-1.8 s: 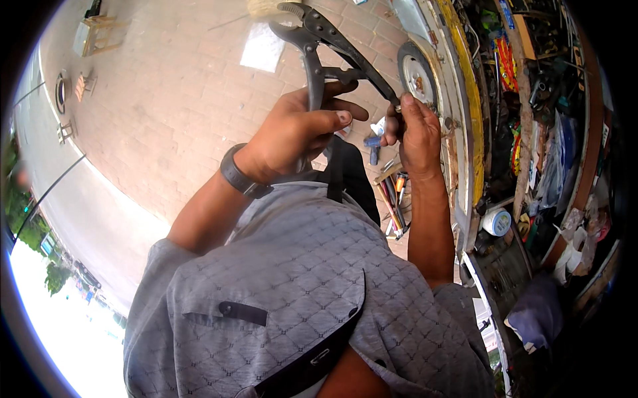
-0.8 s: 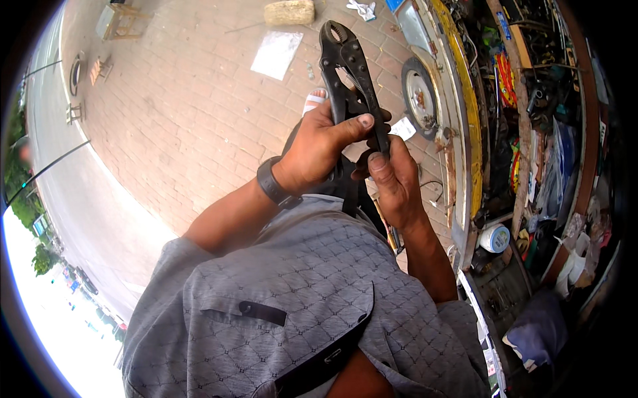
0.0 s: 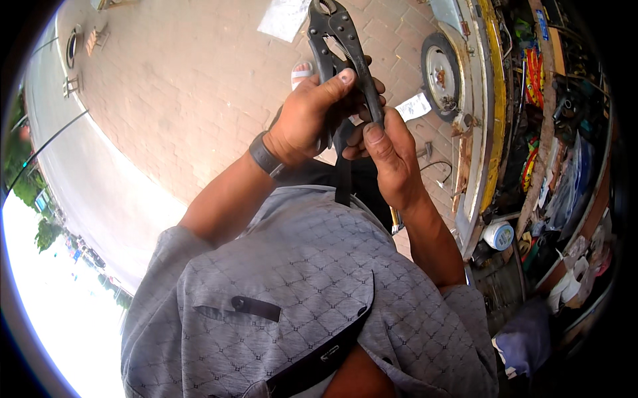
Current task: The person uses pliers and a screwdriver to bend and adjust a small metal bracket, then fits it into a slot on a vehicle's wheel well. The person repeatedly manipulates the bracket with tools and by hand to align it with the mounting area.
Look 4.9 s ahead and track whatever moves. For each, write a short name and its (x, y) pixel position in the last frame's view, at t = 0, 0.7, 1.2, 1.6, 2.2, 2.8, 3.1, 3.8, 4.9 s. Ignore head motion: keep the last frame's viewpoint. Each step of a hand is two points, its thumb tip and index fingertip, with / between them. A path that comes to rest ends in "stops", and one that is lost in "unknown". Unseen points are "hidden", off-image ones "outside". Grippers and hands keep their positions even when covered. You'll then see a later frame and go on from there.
dark steel locking pliers: (341, 60) (291, 51) (295, 30) (305, 28) (327, 32) (338, 49) stops
rusty light-blue metal bracket: (322, 34) (322, 34) (322, 34) (331, 28) (346, 18) (350, 27) (351, 28) (349, 30) (342, 33)
left hand: (347, 70)/(371, 68) (296, 53)/(306, 55) (297, 32)/(303, 35) (310, 37)/(315, 33) (324, 50)/(334, 44) (329, 64)/(339, 55) (330, 64)/(340, 52) stops
right hand: (380, 121)/(359, 113) (311, 73)/(306, 88) (324, 48)/(332, 44) (334, 46)/(338, 42) (354, 23)/(360, 18) (363, 34)/(365, 26) (365, 35)/(365, 25) (364, 36)/(362, 27) (362, 36)/(360, 28)

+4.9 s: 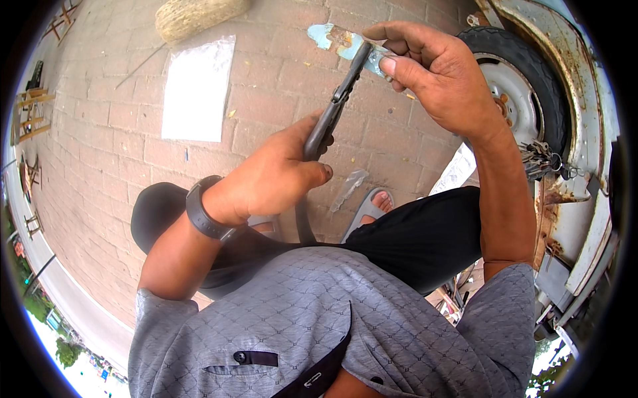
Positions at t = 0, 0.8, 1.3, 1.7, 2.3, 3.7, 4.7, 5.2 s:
dark steel locking pliers: (331, 115) (327, 114) (321, 104) (320, 106) (325, 110) (332, 105) stops
rusty light-blue metal bracket: (349, 46) (343, 43) (334, 35) (338, 35) (357, 42) stops
left hand: (330, 171)/(335, 138) (331, 167)/(332, 142) (327, 157)/(326, 130) (322, 153)/(319, 126) (307, 154)/(301, 97) stops
right hand: (386, 62)/(368, 38) (379, 78)/(375, 44) (375, 68)/(382, 35) (379, 62)/(378, 41) (384, 66)/(365, 61) (384, 65)/(370, 61) (389, 61)/(372, 61) (389, 64)/(373, 67)

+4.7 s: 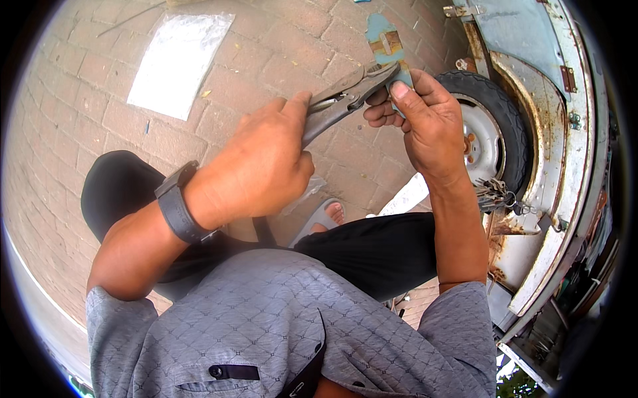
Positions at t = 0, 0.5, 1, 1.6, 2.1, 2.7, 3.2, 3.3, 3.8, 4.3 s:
dark steel locking pliers: (329, 107) (328, 108) (326, 110) (325, 112) (325, 112) (316, 68) (295, 42) (295, 40) (296, 40) (300, 34)
rusty light-blue metal bracket: (390, 56) (385, 57) (384, 58) (384, 61) (385, 60) (351, 6) outside outside outside outside
left hand: (296, 152)/(301, 97) (294, 151)/(300, 95) (296, 152)/(299, 106) (302, 155)/(297, 117) (307, 153)/(301, 113) (329, 103)/(326, 97) (311, 58)/(326, 59) (311, 57)/(327, 58) (310, 66)/(327, 60) (310, 75)/(330, 62)
right hand: (400, 82)/(380, 77) (399, 85)/(380, 83) (398, 86)/(379, 83) (398, 89)/(380, 84) (398, 89)/(381, 83) (351, 106)/(346, 84) (310, 136)/(305, 133) (309, 135)/(301, 134) (310, 135)/(297, 141) (305, 143)/(299, 146)

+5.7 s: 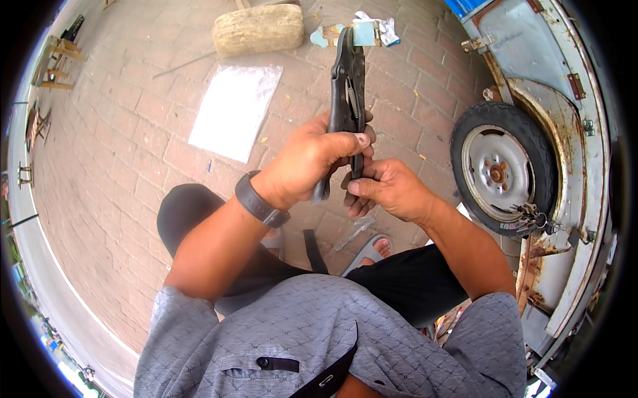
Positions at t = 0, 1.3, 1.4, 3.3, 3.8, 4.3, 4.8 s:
dark steel locking pliers: (348, 101) (339, 96) (341, 96) (332, 89) (349, 96) (381, 133) (383, 150)
rusty light-blue metal bracket: (345, 35) (327, 30) (329, 31) (317, 36) (346, 31) (415, 78) (426, 111)
left hand: (361, 138)/(369, 120) (366, 120)/(357, 109) (367, 120)/(357, 110) (360, 90)/(352, 110) (380, 109)/(348, 114) (402, 170)/(406, 152) (407, 191)/(405, 165)
right hand: (350, 184)/(347, 191) (336, 192)/(338, 155) (331, 191)/(337, 154) (325, 162)/(336, 164) (331, 176)/(322, 167) (365, 230)/(333, 218) (352, 231)/(332, 227)

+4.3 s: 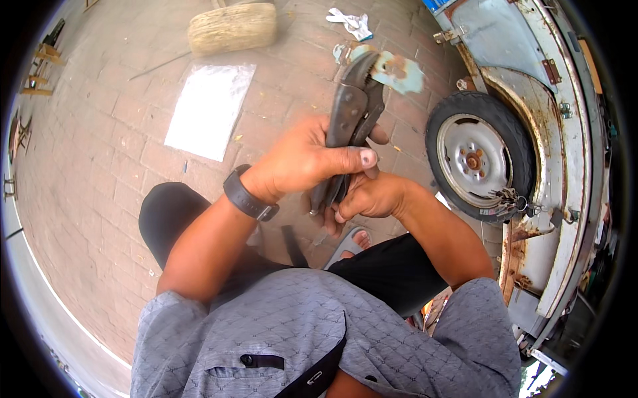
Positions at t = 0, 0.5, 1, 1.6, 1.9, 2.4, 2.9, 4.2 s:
dark steel locking pliers: (351, 121) (354, 139) (331, 144) (312, 147) (327, 173) (330, 242) hidden hidden
rusty light-blue metal bracket: (383, 66) (394, 97) (357, 107) (331, 107) (341, 138) (349, 184) hidden hidden
left hand: (373, 156)/(377, 139) (379, 175)/(376, 152) (352, 168)/(346, 147) (333, 160)/(326, 151) (345, 187)/(336, 179) (355, 253)/(345, 243) unknown
right hand: (341, 219)/(308, 209) (328, 221)/(308, 219) (371, 150)/(362, 134) (386, 156)/(386, 141) (374, 174)/(374, 154) (363, 278)/(366, 257) (581, 220)/(579, 197) (572, 75)/(573, 86)

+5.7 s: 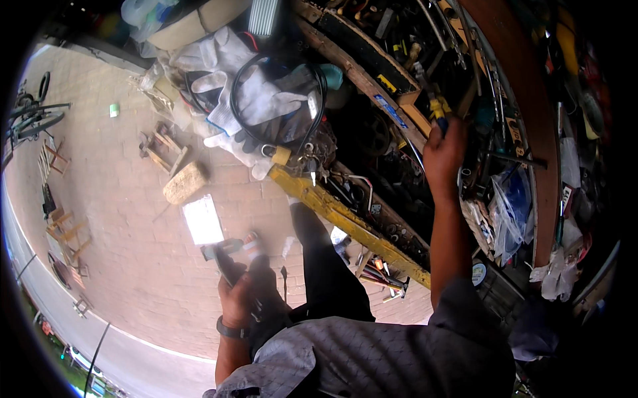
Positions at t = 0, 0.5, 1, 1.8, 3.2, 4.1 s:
dark steel locking pliers: (233, 275) (212, 283) (237, 250) (256, 224) (264, 223) (262, 222)
rusty light-blue metal bracket: (222, 249) (209, 259) (239, 231) (259, 211) (271, 221) (268, 208)
yellow and blue handled pliers: (439, 109) (293, 270) (268, 245) (284, 214) (283, 219) (284, 205)
left hand: (245, 276)/(244, 268) (223, 288)/(226, 280) (246, 254)/(245, 250) (261, 231)/(254, 223) (270, 228)/(269, 224) (271, 230)/(271, 221)
right hand: (436, 123)/(443, 115) (304, 292)/(297, 265) (276, 262)/(274, 256) (286, 228)/(288, 223) (283, 232)/(283, 225) (284, 219)/(286, 211)

